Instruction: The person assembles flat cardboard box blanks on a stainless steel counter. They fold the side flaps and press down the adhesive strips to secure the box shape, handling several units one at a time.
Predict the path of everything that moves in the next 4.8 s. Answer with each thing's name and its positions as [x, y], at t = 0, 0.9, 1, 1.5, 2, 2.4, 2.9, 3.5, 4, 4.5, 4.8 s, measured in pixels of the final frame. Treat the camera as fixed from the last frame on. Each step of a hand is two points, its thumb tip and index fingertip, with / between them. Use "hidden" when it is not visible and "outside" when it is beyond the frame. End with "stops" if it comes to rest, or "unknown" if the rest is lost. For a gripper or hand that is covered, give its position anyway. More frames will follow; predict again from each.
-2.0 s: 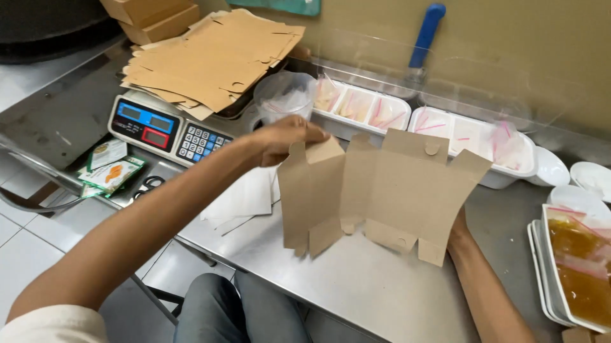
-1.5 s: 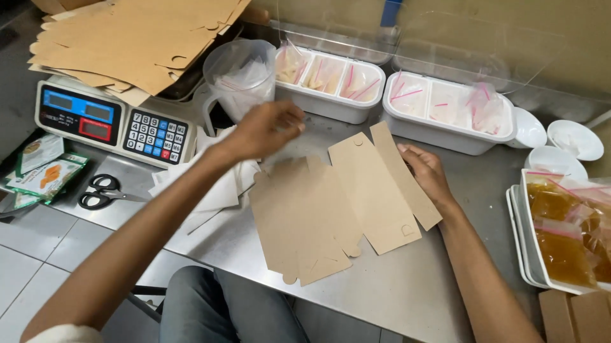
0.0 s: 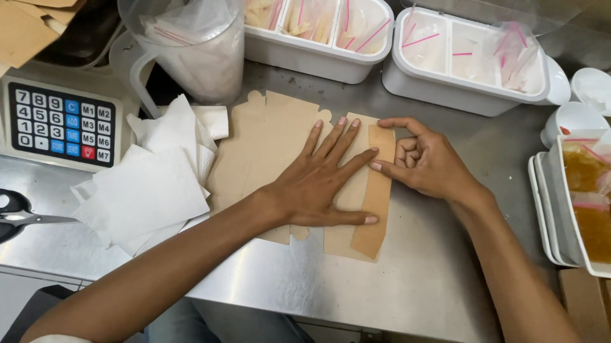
left hand: [375, 224]/[375, 155] [372, 234]/[385, 161] [372, 234]/[385, 162] [358, 234]/[387, 162] [359, 212]/[384, 160] [357, 214]/[382, 163] [357, 205]/[380, 166] [360, 204]/[384, 169] stops
right hand: [380, 167]/[380, 124] [406, 146]/[388, 135] [406, 145]/[389, 134] [398, 154]/[408, 159] [391, 165]/[404, 174] [380, 183]/[393, 190] [367, 208]/[381, 216] [354, 239]/[366, 243] [369, 211]/[380, 213] [397, 168]/[408, 171] [394, 175]/[407, 181]

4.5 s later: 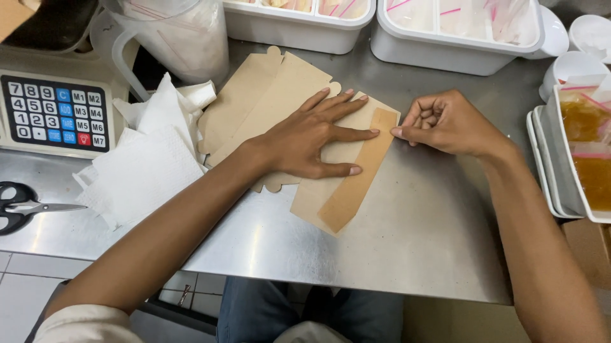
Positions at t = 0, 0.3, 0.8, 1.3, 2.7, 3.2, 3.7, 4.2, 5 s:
right hand: [392, 133]/[403, 136] [389, 140]/[402, 145] [373, 159]/[387, 166] [363, 176]/[375, 183] [378, 152]/[395, 158] [393, 135]/[407, 140] [376, 156]/[392, 161] [366, 170]/[379, 177] [354, 200]/[365, 205]

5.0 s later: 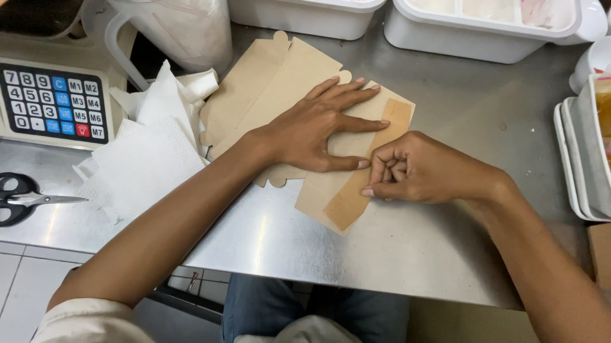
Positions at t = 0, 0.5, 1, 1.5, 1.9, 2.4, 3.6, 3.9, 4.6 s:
right hand: [362, 196]/[374, 201] [358, 208]/[367, 211] [405, 129]/[418, 135] [399, 136]/[413, 141] [387, 151]/[404, 157] [375, 167]/[388, 175] outside outside outside

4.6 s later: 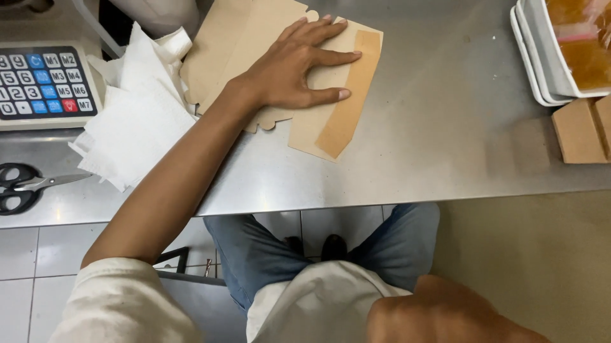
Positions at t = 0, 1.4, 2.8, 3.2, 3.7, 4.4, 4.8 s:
right hand: [481, 333]/[452, 308] [377, 58]/[380, 57] [346, 114]/[360, 112] [340, 127]/[353, 126] [339, 139]/[352, 135] [379, 61]/[388, 63] [362, 84]/[372, 86]

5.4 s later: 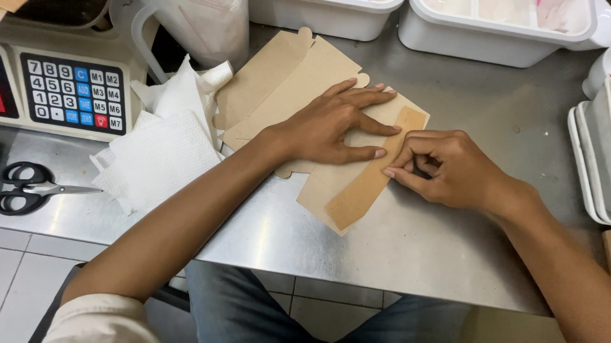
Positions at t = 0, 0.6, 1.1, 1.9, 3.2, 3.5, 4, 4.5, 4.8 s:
flat brown cardboard box blank: [317, 129] [317, 128] [318, 128] [319, 130] [319, 129] [320, 128] [323, 132] [335, 139] [331, 144]
left hand: [382, 156]/[400, 133] [382, 155]/[401, 133] [382, 155]/[399, 133] [382, 156]/[400, 134] [382, 154]/[400, 133] [382, 155]/[401, 133] [399, 157]/[398, 127] [416, 185]/[400, 118] [395, 209]/[404, 111]
right hand: [388, 173]/[403, 177] [373, 193]/[390, 195] [364, 214]/[380, 216] [418, 139]/[430, 143] [374, 194]/[387, 195] [368, 211]/[380, 209] [452, 102]/[465, 118] [443, 127]/[455, 145] [437, 162]/[454, 174]

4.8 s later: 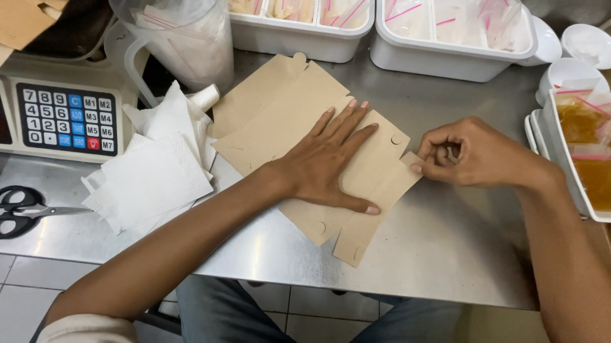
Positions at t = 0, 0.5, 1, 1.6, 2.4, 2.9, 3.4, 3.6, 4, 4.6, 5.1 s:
flat brown cardboard box blank: [313, 157] [316, 153] [399, 142] [416, 54] [368, 115] [330, 161] [308, 161] [304, 159] stops
left hand: [375, 215]/[378, 124] [364, 219]/[381, 131] [354, 217]/[397, 92] [344, 86]/[341, 48] [295, 113]/[299, 80] [354, 158]/[350, 110] [366, 179]/[380, 129] [366, 186]/[387, 141] [363, 197]/[383, 145] stops
right hand: [411, 170]/[427, 180] [414, 179]/[415, 181] [531, 82]/[520, 94] [518, 68]/[491, 84] [479, 85]/[477, 85] [420, 148]/[431, 153] [376, 188]/[386, 197] [367, 198]/[379, 206] [404, 148]/[411, 149] [389, 148]/[402, 158] [379, 185]/[394, 192]

